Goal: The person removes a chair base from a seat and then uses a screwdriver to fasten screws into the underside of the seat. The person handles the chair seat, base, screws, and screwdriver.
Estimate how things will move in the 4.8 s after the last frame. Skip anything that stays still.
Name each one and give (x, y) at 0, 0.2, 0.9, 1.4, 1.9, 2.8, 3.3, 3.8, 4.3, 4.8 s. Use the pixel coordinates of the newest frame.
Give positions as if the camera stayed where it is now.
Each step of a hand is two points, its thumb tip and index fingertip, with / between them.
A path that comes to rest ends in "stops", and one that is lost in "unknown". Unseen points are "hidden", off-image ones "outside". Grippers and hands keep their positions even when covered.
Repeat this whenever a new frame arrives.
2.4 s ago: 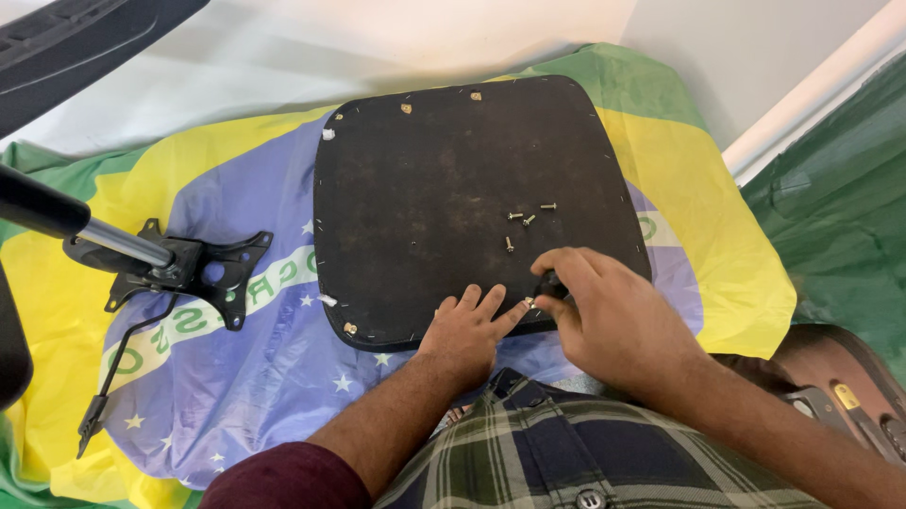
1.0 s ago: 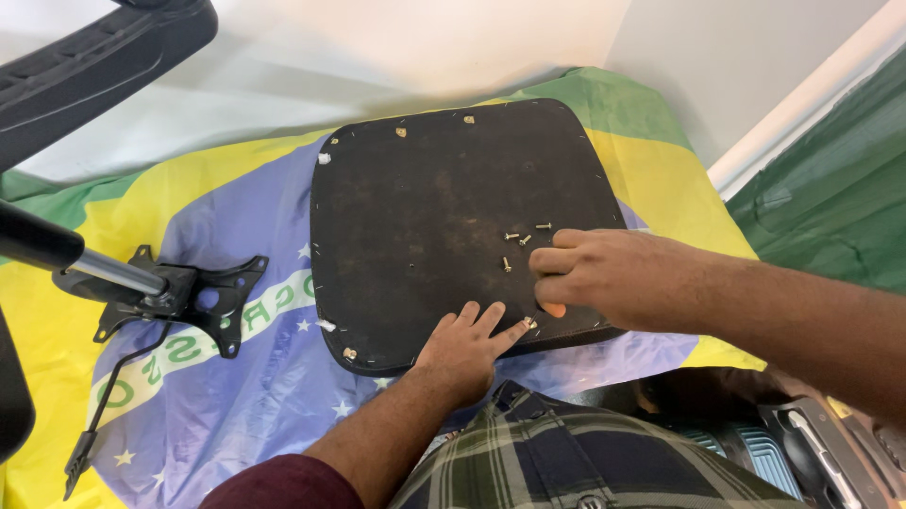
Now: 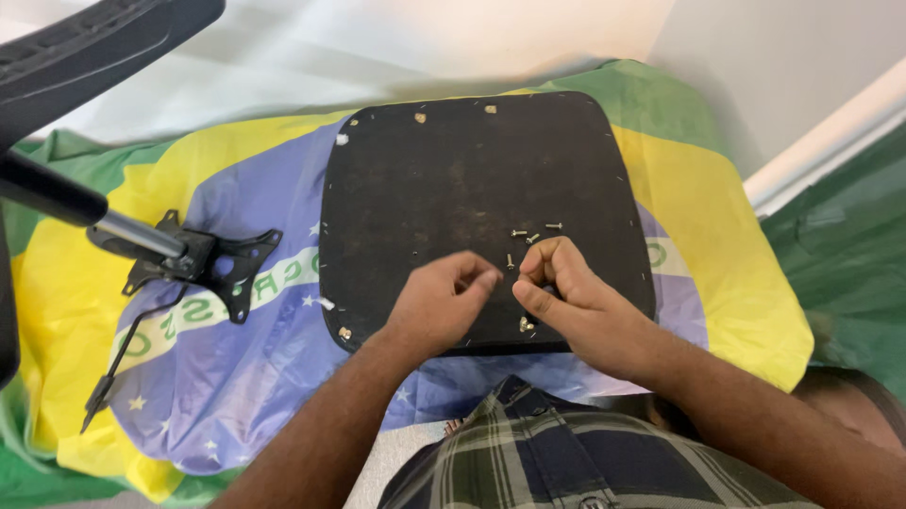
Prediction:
black chair seat: (484, 223) (484, 223) (484, 223) (484, 223) (484, 223) (504, 248) (496, 212) (499, 210) (474, 198) (474, 198)
black-handled screwdriver: (534, 290) (526, 280) (512, 302) (514, 297) (639, 245) (690, 297) (685, 250) (691, 253) (688, 225) (600, 244)
left hand: (496, 277)/(495, 274) (516, 259)/(508, 258) (520, 275)/(503, 282) (545, 298)/(507, 296) (422, 235)/(407, 260) (358, 264)/(351, 272) (332, 224)/(329, 232) (342, 237)/(309, 240) (463, 301)/(466, 283) (506, 339)/(535, 312)
right hand: (520, 289)/(524, 278) (517, 290)/(520, 269) (501, 331)/(503, 296) (520, 336)/(509, 284) (608, 240)/(613, 221) (640, 274)/(645, 282) (636, 232)/(646, 239) (641, 233)/(660, 241) (672, 191)/(675, 198) (601, 237)/(610, 218)

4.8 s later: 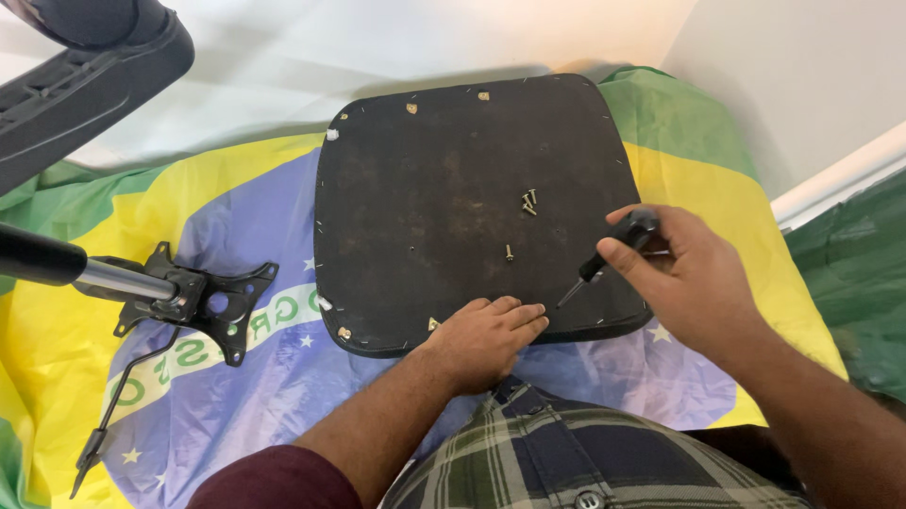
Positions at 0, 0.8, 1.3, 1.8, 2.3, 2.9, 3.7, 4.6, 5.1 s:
black-handled screwdriver: (607, 254) (570, 272) (562, 271) (553, 275) (560, 280) (573, 275) (565, 277) (555, 283) (562, 267)
left hand: (512, 348)/(542, 321) (488, 339)/(514, 304) (497, 351)/(518, 302) (494, 352)/(521, 306) (502, 353)/(535, 313) (507, 356)/(537, 314) (504, 356)/(536, 308) (497, 354)/(531, 311) (502, 349)/(535, 310)
right hand: (608, 248)/(618, 228) (569, 278)/(580, 251) (559, 279)/(570, 249) (553, 293)/(549, 255) (562, 304)/(557, 265) (577, 290)/(574, 255) (568, 294)/(561, 257) (531, 291)/(547, 267) (551, 276)/(558, 258)

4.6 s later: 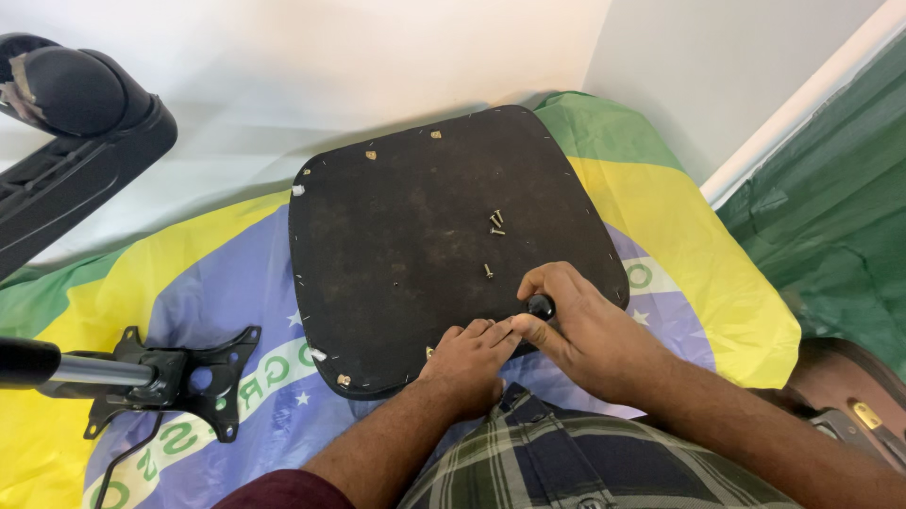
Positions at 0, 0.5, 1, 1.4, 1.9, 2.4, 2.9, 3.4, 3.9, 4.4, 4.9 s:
black-handled screwdriver: (538, 307) (542, 291) (535, 286) (535, 282) (541, 283) (541, 282) (553, 285) (542, 278) (542, 275) (503, 289) (476, 299)
left hand: (492, 383)/(515, 333) (496, 377)/(519, 331) (490, 284)/(489, 279) (549, 290)/(546, 258) (559, 284)/(546, 266) (547, 271)/(522, 262) (553, 271)/(531, 253) (568, 287)/(534, 279) (558, 269)/(537, 257) (498, 290)/(499, 267) (493, 290)/(477, 278)
right hand: (517, 320)/(527, 292) (534, 301)/(536, 282) (550, 295)/(533, 265) (566, 299)/(540, 266) (548, 314)/(528, 270) (544, 312)/(531, 272) (554, 307)/(540, 263) (553, 309)/(532, 272) (548, 288)/(537, 252) (492, 311)/(493, 278) (464, 318)/(460, 282)

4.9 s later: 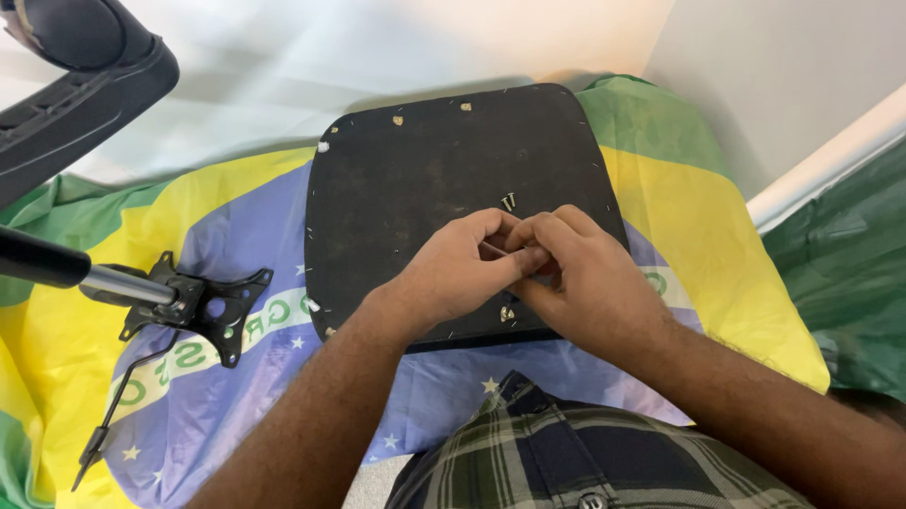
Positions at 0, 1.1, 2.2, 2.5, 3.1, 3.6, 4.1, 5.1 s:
left hand: (541, 259)/(526, 248) (524, 261)/(510, 252) (523, 259)/(497, 253) (524, 258)/(517, 243) (535, 258)/(516, 252) (537, 268)/(525, 249) (533, 264)/(516, 248) (523, 262)/(518, 239)
right hand: (508, 281)/(510, 246) (509, 280)/(509, 244) (516, 284)/(499, 248) (514, 286)/(500, 250) (518, 286)/(510, 245) (524, 280)/(512, 242) (526, 285)/(506, 248) (505, 301)/(497, 252)

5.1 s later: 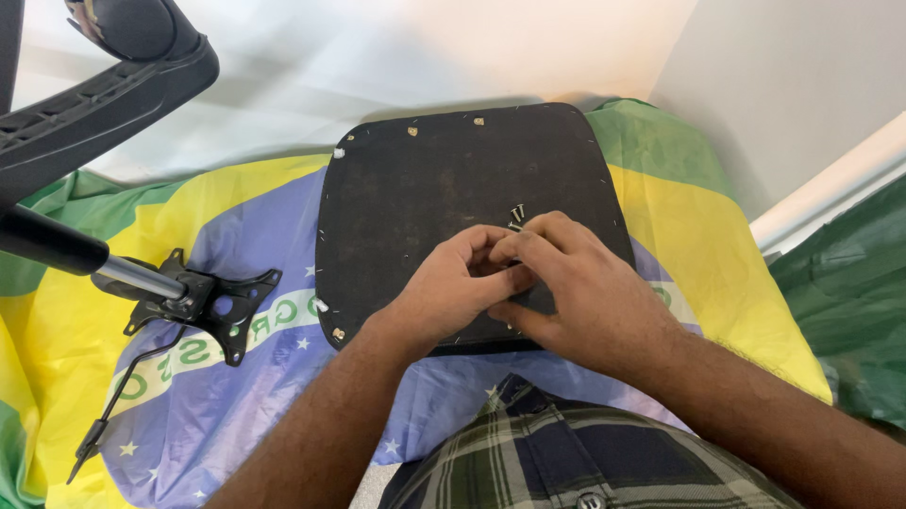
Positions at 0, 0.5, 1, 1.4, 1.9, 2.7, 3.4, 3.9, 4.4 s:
black-handled screwdriver: (517, 271) (520, 281) (522, 270) (534, 275) (553, 278) (568, 278) (559, 285) (559, 285) (550, 297)
left hand: (527, 271)/(522, 250) (532, 270)/(528, 257) (544, 275)/(532, 260) (485, 298)/(486, 281) (519, 329)/(519, 326) (524, 335)/(520, 334) (512, 330)/(515, 325) stops
right hand: (507, 310)/(501, 261) (518, 305)/(508, 257) (524, 296)/(518, 254) (526, 298)/(520, 253) (544, 294)/(547, 257) (551, 282)/(566, 249) (549, 293)/(557, 262) (548, 294)/(560, 264) (553, 316)/(542, 283)

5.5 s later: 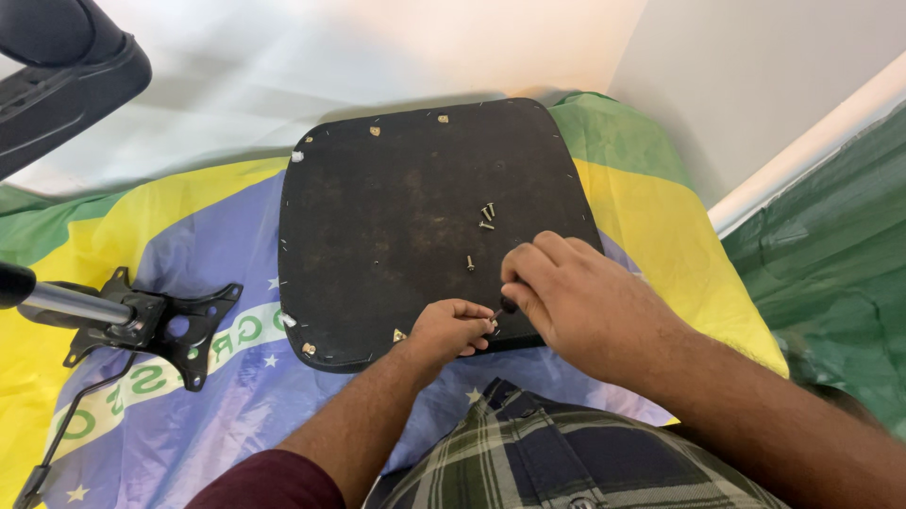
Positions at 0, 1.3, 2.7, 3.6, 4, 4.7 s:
black-handled screwdriver: (510, 301) (503, 276) (494, 281) (496, 279) (500, 261) (496, 286)
left hand: (488, 325)/(492, 317) (518, 272)/(513, 251) (516, 258)/(503, 236) (515, 248)/(484, 237) (517, 265)/(487, 254) (512, 258)/(503, 231)
right hand: (508, 293)/(514, 279) (509, 296)/(488, 253) (503, 292)/(485, 251) (510, 280)/(494, 248) (512, 284)/(495, 252) (508, 290)/(489, 259)

